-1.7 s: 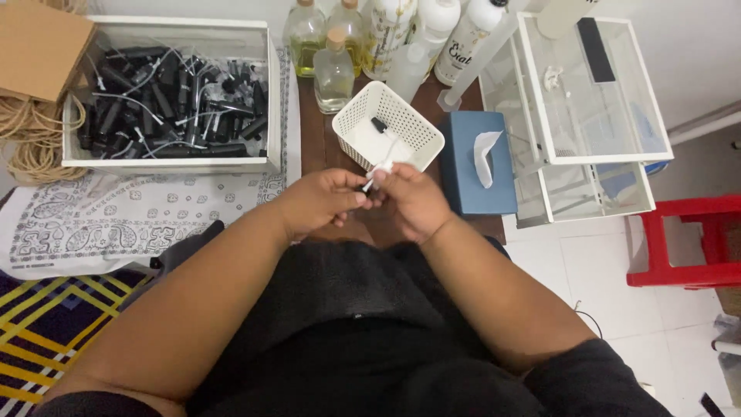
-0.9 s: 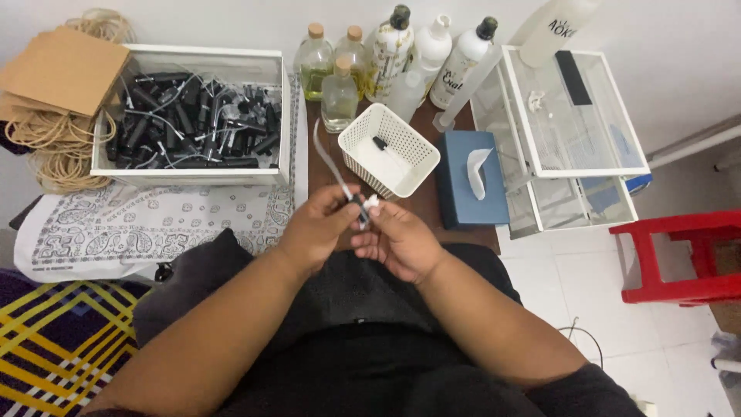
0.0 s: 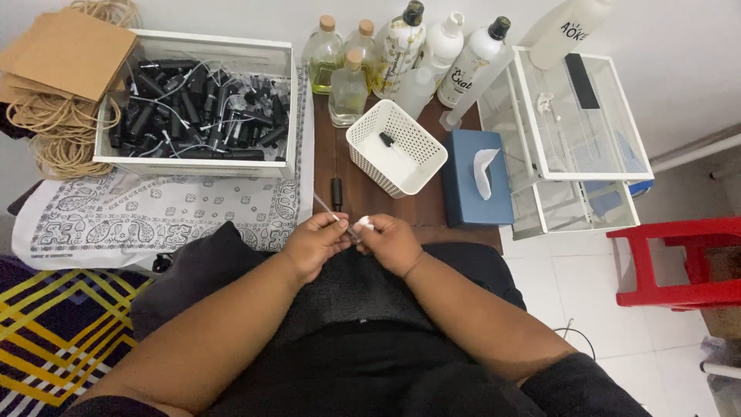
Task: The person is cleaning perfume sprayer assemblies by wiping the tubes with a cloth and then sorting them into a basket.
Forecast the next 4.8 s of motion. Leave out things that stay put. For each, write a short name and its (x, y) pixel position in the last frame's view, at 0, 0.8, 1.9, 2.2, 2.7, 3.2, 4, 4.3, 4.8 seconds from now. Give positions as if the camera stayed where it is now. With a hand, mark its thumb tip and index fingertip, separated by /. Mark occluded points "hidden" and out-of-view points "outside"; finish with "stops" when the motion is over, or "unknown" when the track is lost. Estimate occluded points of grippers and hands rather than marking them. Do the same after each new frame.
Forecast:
black sprayer with clear tube: (346, 227) (342, 229) (343, 230) (290, 204) (333, 230) (332, 239) (322, 225) stops
small crumpled white tissue: (365, 222) (361, 235) (361, 240) (366, 240) (359, 235) (354, 237) (362, 235) (362, 233) (355, 230)
left hand: (347, 222)/(346, 217) (349, 227)/(351, 227) (349, 230)/(355, 230) (273, 192)/(295, 205) (334, 219)/(341, 222) (348, 234)/(343, 227) (344, 235)/(326, 222) (350, 240)/(331, 226) (350, 236)/(331, 226)
right hand: (356, 227)/(356, 230) (348, 242)/(353, 244) (346, 245)/(356, 255) (345, 240)/(353, 238) (347, 238)/(345, 223) (347, 243)/(342, 216) (361, 237)/(357, 227) (359, 236)/(357, 227) (356, 235)/(356, 218)

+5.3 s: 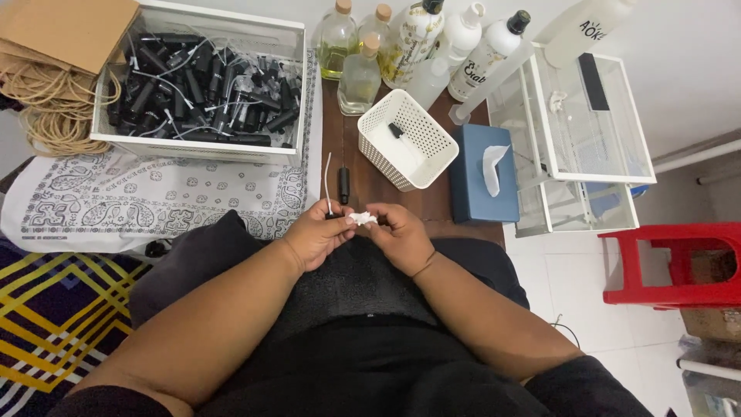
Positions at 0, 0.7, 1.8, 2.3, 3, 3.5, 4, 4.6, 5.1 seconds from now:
black sprayer with clear tube: (331, 214) (335, 221) (328, 215) (329, 214) (322, 210) (340, 222) (336, 224) (358, 221) (407, 168)
small crumpled white tissue: (362, 218) (361, 228) (354, 221) (356, 221) (374, 223) (387, 189) (400, 154) hidden hidden
left hand: (354, 221)/(338, 212) (361, 231)/(339, 223) (354, 222)/(334, 215) (355, 222)/(337, 214) (344, 210)/(328, 205) (361, 222)/(349, 225) (340, 215)/(346, 216) (355, 224)/(356, 233) (322, 188)/(331, 192)
right hand: (368, 224)/(368, 206) (364, 231)/(366, 230) (359, 222)/(359, 221) (363, 224)/(359, 220) (381, 225)/(382, 224) (351, 244)/(351, 226) (393, 168)/(403, 149) (375, 219)/(371, 216) (424, 164)/(421, 160)

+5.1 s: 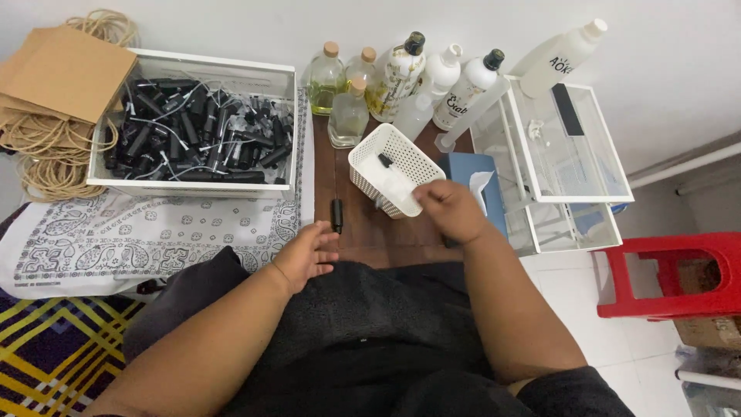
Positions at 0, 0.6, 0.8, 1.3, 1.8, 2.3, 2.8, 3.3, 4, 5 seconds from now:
black sprayer with clear tube: (399, 198) (389, 163) stops
black sprayer with clear tube: hidden hidden hidden hidden (283, 187) (352, 261) (345, 255) (341, 251) (342, 252) (360, 284)
small crumpled white tissue: hidden (413, 269) (407, 261) (410, 261) (404, 259) (368, 254) (354, 248) (359, 235) (352, 241) (408, 195)
left hand: (319, 223)/(327, 224) (330, 242)/(325, 233) (280, 210)/(269, 201) (230, 167)/(218, 164) (278, 186)/(282, 183) (350, 270)/(357, 255) (344, 264)/(343, 250) (348, 265)/(343, 247) (346, 263)/(344, 246) (358, 296)/(363, 279)
right hand: (416, 195)/(413, 191) (414, 266)/(404, 246) (403, 252)/(400, 244) (400, 247)/(396, 248) (397, 246)/(391, 248) (368, 258)/(370, 245) (351, 250)/(347, 239) (355, 235)/(357, 231) (349, 247)/(349, 231) (407, 188)/(404, 201)

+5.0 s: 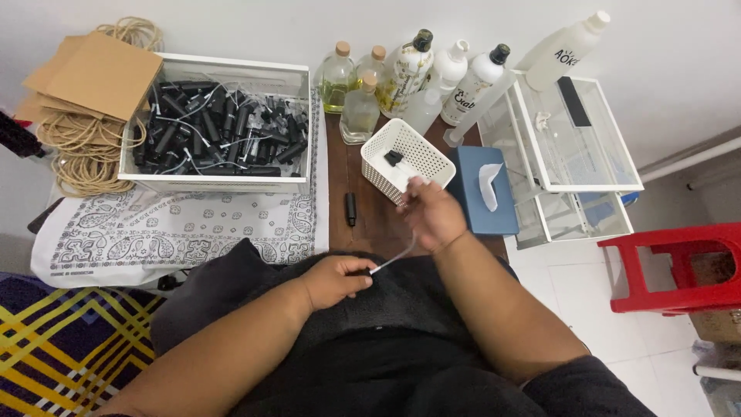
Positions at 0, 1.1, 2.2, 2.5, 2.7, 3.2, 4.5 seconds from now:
black sprayer with clear tube: (372, 271) (363, 255) (307, 220) (339, 240) (339, 241) (331, 230) (333, 235)
small crumpled white tissue: (417, 183) (392, 209) (367, 245) (366, 245) (364, 248) (370, 238) (355, 236)
left hand: (370, 283)/(375, 267) (361, 257)/(370, 253) (304, 209)/(306, 211) (349, 236)/(348, 236) (353, 239)/(349, 240) (341, 232)/(339, 222) (349, 229)/(346, 230)
right hand: (416, 176)/(413, 188) (390, 206)/(387, 207) (355, 240)/(353, 244) (350, 247)/(346, 230) (349, 252)/(345, 228) (364, 241)/(356, 219) (362, 237)/(354, 226)

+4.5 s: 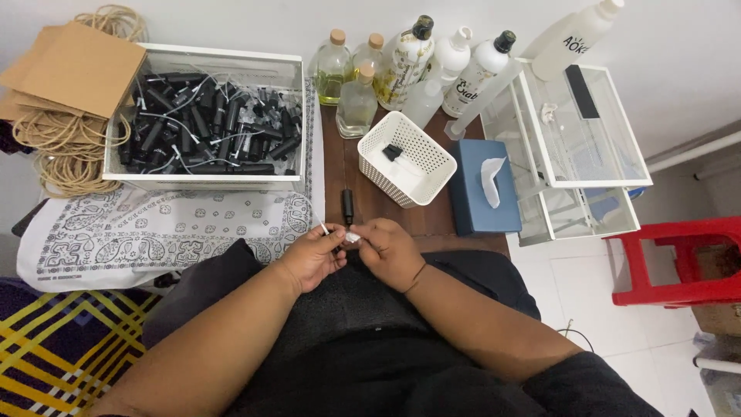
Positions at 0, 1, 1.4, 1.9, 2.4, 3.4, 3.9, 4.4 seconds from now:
left hand: (346, 230)/(343, 231) (357, 252)/(349, 239) (344, 232)/(345, 229) (349, 239)/(347, 236) (354, 241)/(350, 241) (357, 257)/(356, 244) (357, 244)/(354, 235) (350, 240)/(351, 237)
right hand: (359, 239)/(351, 227) (361, 246)/(361, 242) (358, 243)/(354, 229) (358, 246)/(356, 243) (357, 250)/(361, 243) (357, 248)/(361, 251) (363, 244)/(363, 247) (361, 241)/(362, 239)

